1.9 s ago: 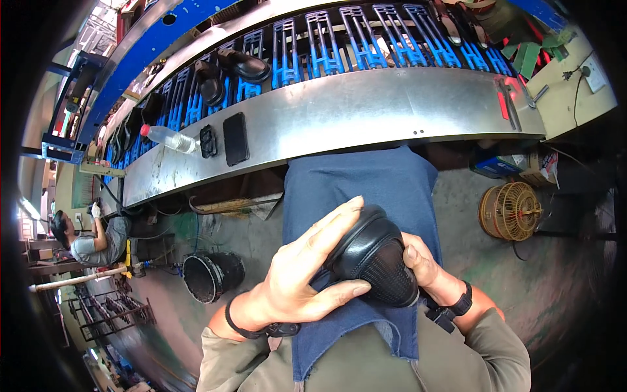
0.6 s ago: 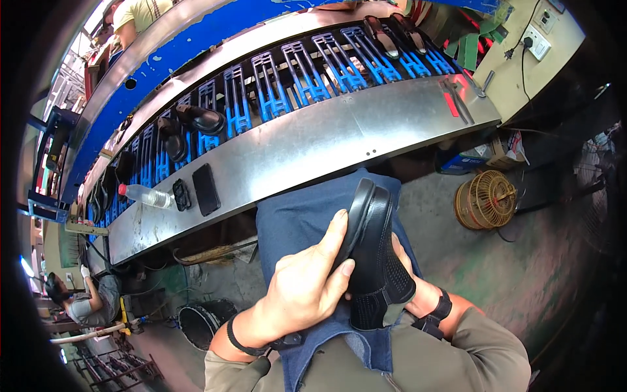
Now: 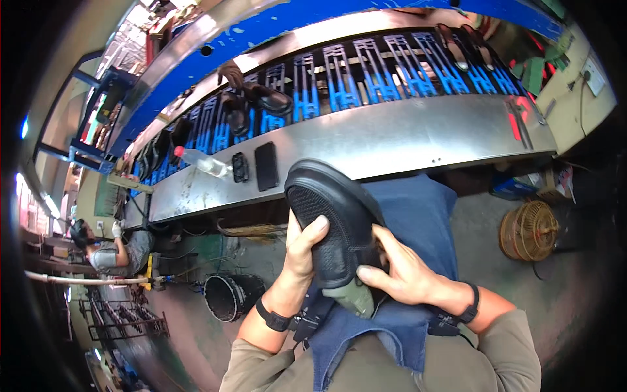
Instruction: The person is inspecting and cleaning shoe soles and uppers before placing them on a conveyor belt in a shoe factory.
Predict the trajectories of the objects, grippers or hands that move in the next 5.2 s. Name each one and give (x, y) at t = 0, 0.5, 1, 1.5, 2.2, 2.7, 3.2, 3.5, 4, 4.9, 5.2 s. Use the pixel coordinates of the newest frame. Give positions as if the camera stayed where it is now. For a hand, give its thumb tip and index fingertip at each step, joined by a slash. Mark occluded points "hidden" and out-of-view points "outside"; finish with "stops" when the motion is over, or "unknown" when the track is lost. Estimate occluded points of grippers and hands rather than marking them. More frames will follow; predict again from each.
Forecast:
black shoe with rubber sole on a last: (335, 233) (352, 253) (362, 257) (357, 258) (383, 233) (382, 224) (381, 186) (382, 184) (380, 217) (390, 223) (393, 207)
left hand: (324, 219)/(324, 190) (348, 246)/(328, 185) (355, 238)/(330, 181) (328, 216)/(347, 194) (351, 184)/(367, 184) (384, 292)/(390, 285) (382, 210)/(376, 197) (380, 202)/(376, 186) (380, 245)/(378, 199) (398, 235)/(382, 183) (400, 211)/(387, 177)
right hand: (366, 269)/(371, 229) (362, 256)/(361, 198) (384, 232)/(364, 204) (391, 295)/(386, 254) (386, 176)/(380, 179) (416, 280)/(411, 272) (390, 208)/(397, 188) (391, 199)/(400, 178) (397, 232)/(378, 223) (391, 231)/(395, 182) (398, 197)/(401, 167)

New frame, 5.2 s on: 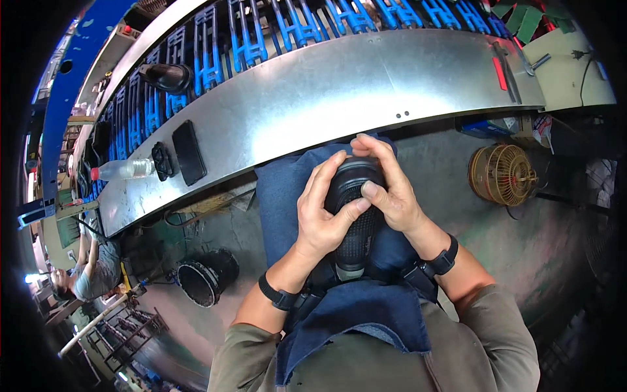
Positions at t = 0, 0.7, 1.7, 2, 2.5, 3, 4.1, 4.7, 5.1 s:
black shoe with rubber sole on a last: (355, 211) (324, 207) (216, 71) (186, 64) stops
black shoe upper on a last: outside outside outside (411, 1) (407, 73) (422, 249) (364, 286) (358, 350) (361, 347)
black rubber sole: hidden hidden hidden hidden hidden (280, 228) (297, 269) (314, 302) (318, 285)
left hand: (364, 200)/(342, 154) (305, 188)/(310, 168) (215, 48)/(191, 50) (240, 39)/(239, 8) unknown
right hand: (361, 190)/(360, 137) (353, 208)/(358, 167) outside outside/(418, 1) (429, 128)/(448, 103) (426, 168)/(421, 153) (421, 229)/(367, 240) (392, 289)/(359, 281) (388, 283)/(358, 277)

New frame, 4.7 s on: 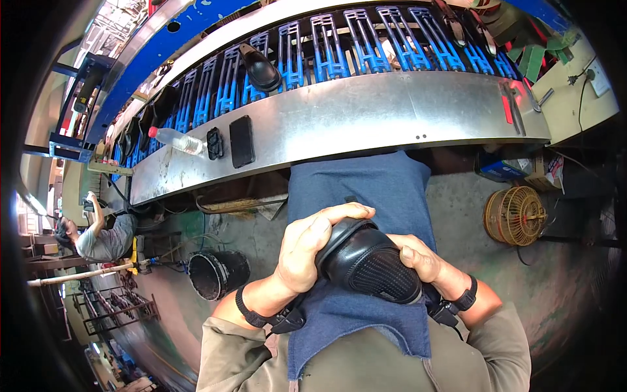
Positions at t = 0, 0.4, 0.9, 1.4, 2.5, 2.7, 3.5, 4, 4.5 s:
black shoe upper on a last: (372, 265) (374, 264) (377, 270) (385, 254) (413, 243) (416, 245) (411, 249) (421, 244) (340, 204)
black rubber sole: (338, 240) (340, 240) (350, 252) (355, 232) (384, 210) (390, 210) (384, 210) (401, 211) (360, 159)
left hand: (321, 227)/(364, 213) (325, 227)/(364, 214) (335, 243)/(366, 219) (368, 267)/(357, 212) (382, 248)/(388, 179) (390, 271)/(399, 183) (381, 238)/(391, 182) (395, 267)/(401, 197) (339, 204)/(332, 165)
right hand: (401, 251)/(373, 256) (398, 250)/(372, 254) (404, 256)/(375, 257) (413, 239)/(375, 243) (434, 217)/(388, 212) (435, 217)/(393, 211) (430, 220)/(388, 218) (431, 212)/(399, 204) (367, 224)/(366, 191)

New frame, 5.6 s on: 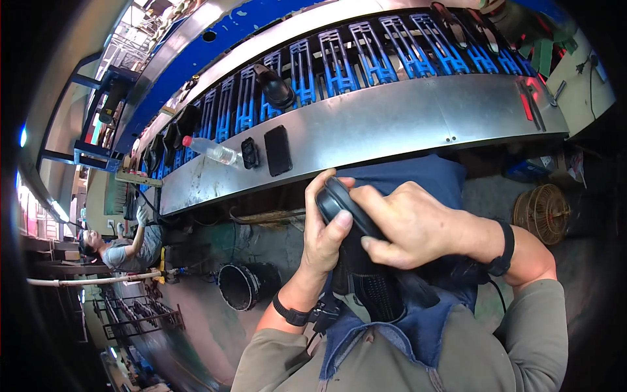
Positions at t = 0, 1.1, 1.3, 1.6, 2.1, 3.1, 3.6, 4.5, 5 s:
black shoe upper on a last: (362, 260) (389, 211) (389, 196) (393, 190) (394, 165) (384, 228) (382, 224) (379, 208) (423, 205)
black rubber sole: (370, 223) (391, 209) (395, 227) (396, 226) (398, 175) (382, 235) (378, 193) (374, 167) (358, 131)
left hand: (346, 213)/(330, 171) (374, 146)/(388, 150) (382, 225)/(386, 214) (385, 272)/(393, 264) (391, 180)/(385, 171) (350, 231)/(383, 173) (388, 237)/(350, 190) (363, 181)/(353, 168) (415, 228)/(409, 183)
right hand: (373, 237)/(359, 194) (400, 143)/(392, 153) (397, 217)/(396, 211) (412, 269)/(417, 259) (399, 186)/(405, 165) (433, 233)/(384, 199) (378, 230)/(377, 160) (395, 191)/(398, 164) (484, 173)/(455, 181)

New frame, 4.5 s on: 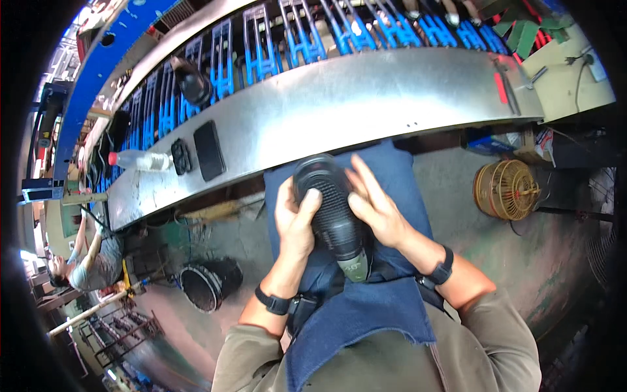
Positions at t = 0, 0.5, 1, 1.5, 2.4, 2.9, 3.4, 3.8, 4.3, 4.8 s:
black shoe upper on a last: (333, 214) (384, 206) (277, 53) (247, 44) (230, 52) stops
black shoe upper on a last: outside outside outside (398, 4) (453, 43) (500, 73) (423, 307) (406, 292) (382, 317) outside
black rubber sole: (323, 169) (301, 121) (285, 87) hidden hidden hidden hidden hidden hidden hidden
black rubber sole: hidden hidden hidden outside outside (322, 181) (314, 203) (310, 222) (308, 235) (322, 254)
left hand: (311, 190)/(298, 170) (378, 237)/(368, 187) (286, 48)/(265, 51) (263, 81)/(246, 61) unknown
right hand: (352, 200)/(354, 162) (458, 169)/(422, 175) (416, 24)/(418, 28) (391, 17)/(405, 10) (449, 95)/(465, 80) (476, 76)/(494, 39) (417, 208)/(414, 184) (436, 239)/(402, 215) (423, 256)/(384, 240) (404, 304)/(348, 272)

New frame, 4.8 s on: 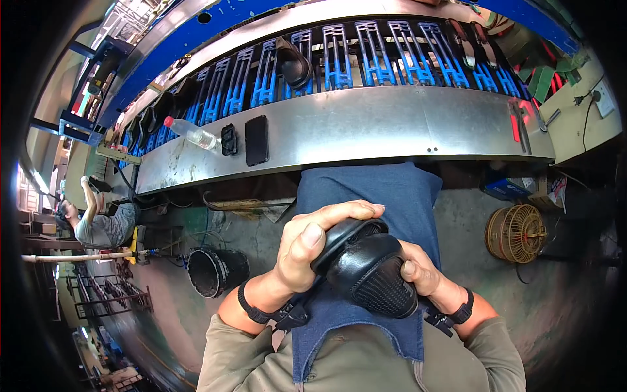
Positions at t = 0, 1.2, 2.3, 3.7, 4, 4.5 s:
black shoe upper on a last: (374, 276) (390, 279) (435, 246) (429, 232) (317, 227) (335, 256)
black rubber sole: (341, 242) (355, 256) (409, 215) (393, 193) (339, 178) (356, 214)
left hand: (307, 229)/(368, 214) (351, 265)/(383, 221) (416, 255)/(426, 178) (419, 253)/(399, 169) (301, 203)/(317, 173) (311, 233)/(352, 207)
right hand: (409, 267)/(364, 248) (412, 270)/(370, 253) (449, 220)/(403, 213) (437, 218)/(396, 201) (364, 261)/(367, 223) (356, 233)/(345, 186)

